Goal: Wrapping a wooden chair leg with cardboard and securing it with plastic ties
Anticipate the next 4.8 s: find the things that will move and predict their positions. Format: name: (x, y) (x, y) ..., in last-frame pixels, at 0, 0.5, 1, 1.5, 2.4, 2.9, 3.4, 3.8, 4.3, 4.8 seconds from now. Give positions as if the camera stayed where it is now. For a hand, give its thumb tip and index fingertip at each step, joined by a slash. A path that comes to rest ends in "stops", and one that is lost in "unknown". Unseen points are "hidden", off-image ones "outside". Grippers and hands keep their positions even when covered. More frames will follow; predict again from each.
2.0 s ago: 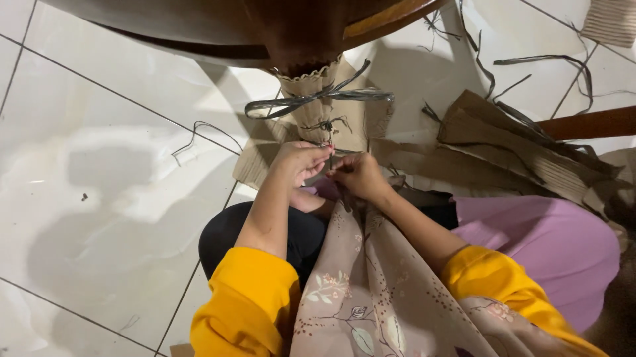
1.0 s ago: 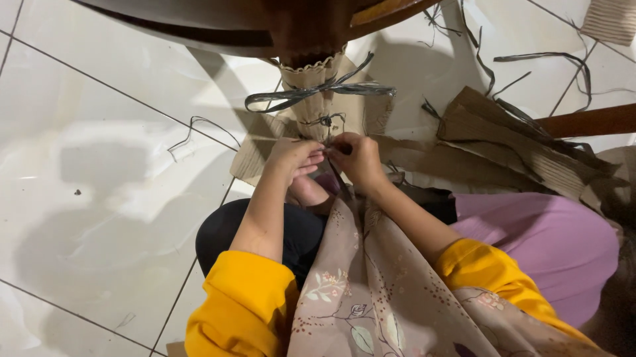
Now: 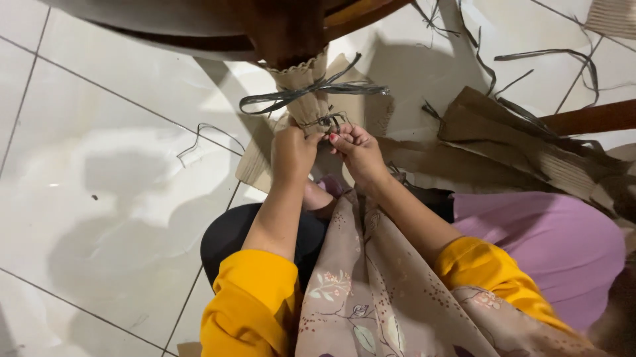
short black plastic tie: (327, 136) (331, 122) (333, 136) (323, 141) (325, 143) (327, 141) (328, 138) (326, 138) (333, 137) (327, 139)
left hand: (317, 129)/(305, 149) (324, 121)/(299, 108) (340, 138)/(334, 145) (310, 134)/(313, 138) (298, 138)/(300, 140) (314, 129)/(305, 134) (327, 140)/(321, 137) (337, 138)/(321, 139) (334, 140)/(333, 138) (300, 138)/(305, 143)
right hand: (330, 136)/(335, 129) (338, 122)/(338, 117) (336, 139)/(337, 130) (328, 141)/(329, 135) (328, 144)/(330, 143) (335, 144)/(337, 142) (333, 138)/(338, 131) (330, 136)/(340, 134) (341, 135)/(346, 134) (342, 133)/(348, 136)

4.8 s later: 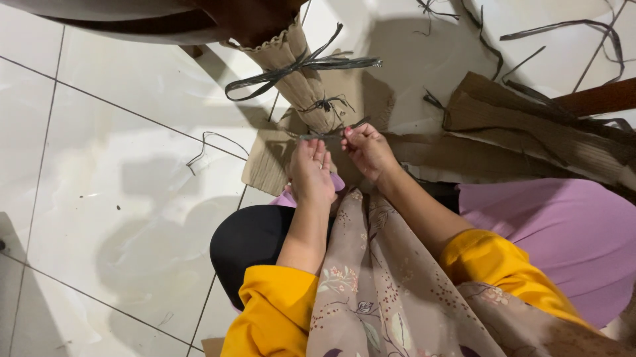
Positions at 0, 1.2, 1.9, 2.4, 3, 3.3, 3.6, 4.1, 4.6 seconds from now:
left hand: (302, 137)/(308, 142) (294, 149)/(296, 150) (306, 138)/(318, 143) (314, 137)/(325, 139) (324, 131)/(330, 132) (319, 133)/(325, 131) (326, 130)/(325, 127) (336, 130)/(325, 129) (335, 136)/(329, 131)
right hand: (346, 128)/(352, 131) (352, 125)/(362, 124) (346, 137)/(347, 135) (358, 111)/(357, 109) (355, 95)/(356, 108) (337, 114)/(344, 122) (356, 105)/(359, 116) (345, 142)/(345, 150) (344, 141)/(344, 129)

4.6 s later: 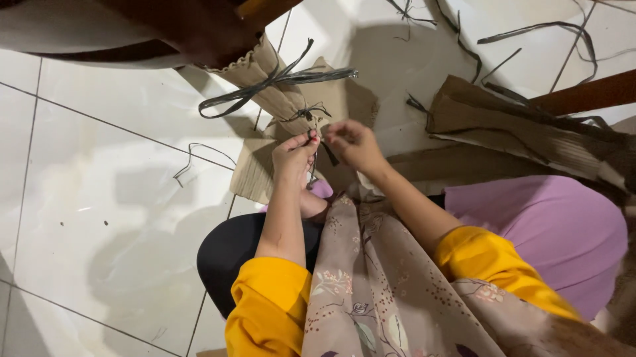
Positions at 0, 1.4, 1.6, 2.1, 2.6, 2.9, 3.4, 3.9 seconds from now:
short black plastic tie: (318, 141) (312, 133) (310, 132) (315, 126) (321, 130) stops
left hand: (320, 139)/(315, 133) (317, 146)/(310, 137) (317, 145)/(310, 135) (314, 137)/(311, 132) (313, 137)/(308, 132) (309, 138)/(307, 134) (330, 143)/(323, 145) (321, 131)/(316, 133)
right hand: (329, 143)/(328, 131) (316, 134)/(314, 124) (315, 137)/(312, 123) (321, 142)/(320, 122) (328, 131)/(329, 125) (326, 123)/(328, 118) (330, 122)/(331, 118) (333, 125)/(335, 122)

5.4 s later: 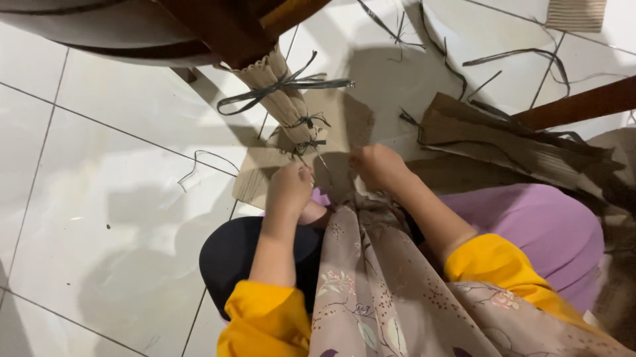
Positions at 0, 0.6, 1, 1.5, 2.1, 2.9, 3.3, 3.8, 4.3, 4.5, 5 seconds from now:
round wooden chair: (199, 28) outside outside outside outside outside (137, 19) (101, 44) (111, 48) (94, 40) (52, 23)
left hand: (302, 168)/(308, 169) (300, 128)/(281, 118) (276, 113)/(250, 109) (219, 137)/(183, 134) (363, 143)/(316, 99) (390, 93)/(369, 51) (389, 116)/(356, 81) (379, 131)/(342, 99) (363, 130)/(333, 107) (353, 131)/(325, 111) (330, 121)/(306, 106)
right hand: (364, 170)/(362, 168) (296, 126)/(295, 101) (270, 132)/(285, 98) (261, 127)/(271, 101) (325, 111)/(332, 99) (352, 70)/(363, 41) (353, 109)/(362, 78) (347, 116)/(352, 88) (341, 123)/(343, 96) (337, 127)/(337, 106) (320, 123)/(316, 97)

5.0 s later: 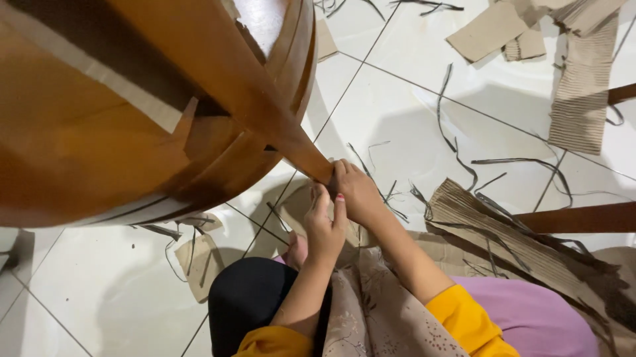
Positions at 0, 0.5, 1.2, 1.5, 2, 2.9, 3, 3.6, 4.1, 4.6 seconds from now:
round wooden chair: (159, 109) (158, 144) stops
corrugated cardboard strip: (492, 233) (492, 233) (513, 245) (492, 240) (432, 238) (490, 227) (490, 227) (400, 214) (413, 204) (399, 338)
long black plastic tie: (465, 225) (465, 225) (465, 225) (452, 218) (430, 206) (394, 225) (391, 225) (398, 208) (429, 173) (342, 216)
left hand: (340, 196)/(323, 180) (375, 222)/(327, 187) (411, 248)/(422, 216) (416, 228)/(409, 189) (369, 224)/(380, 220) (396, 215)/(399, 206) (401, 212)/(405, 203) (375, 228)/(366, 195) (376, 239)/(361, 207) (362, 276)/(352, 204)
right hand: (333, 195)/(333, 173) (415, 287)/(418, 278) (441, 211)/(460, 187) (414, 209)/(412, 209) (444, 199)/(448, 198) (402, 230)/(399, 218) (396, 224)/(393, 223) (403, 226)/(404, 223) (432, 190)/(430, 186) (355, 237)/(346, 237)

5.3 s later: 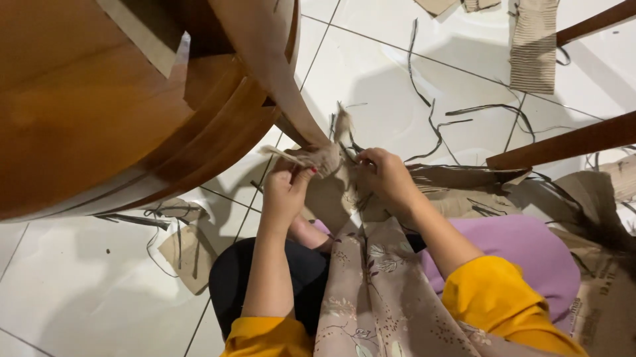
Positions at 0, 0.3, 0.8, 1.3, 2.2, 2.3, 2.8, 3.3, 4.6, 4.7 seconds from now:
corrugated cardboard strip: (323, 159) (313, 150) (311, 130) (318, 123) (318, 123) (318, 123) (310, 128) (309, 97) (317, 80) (325, 68)
long black plastic tie: (353, 153) (350, 149) (347, 151) (377, 159) (341, 147) (349, 134) (359, 133) (317, 121) (317, 122) (307, 114)
left hand: (319, 170)/(309, 162) (320, 165)/(305, 160) (319, 164)/(290, 153) (375, 198)/(377, 178) (317, 151)/(322, 143) (318, 151)/(318, 142) (311, 140)/(258, 138) (298, 147)/(281, 149) (322, 158)/(325, 156) (317, 136)/(325, 130)
right hand: (359, 171)/(355, 160) (331, 181)/(338, 151) (333, 171)/(342, 144) (398, 134)/(373, 134) (351, 159)/(355, 132) (363, 151)/(373, 123) (366, 143)/(376, 123) (285, 143)/(300, 92) (289, 135)/(300, 97) (301, 139)/(309, 95)

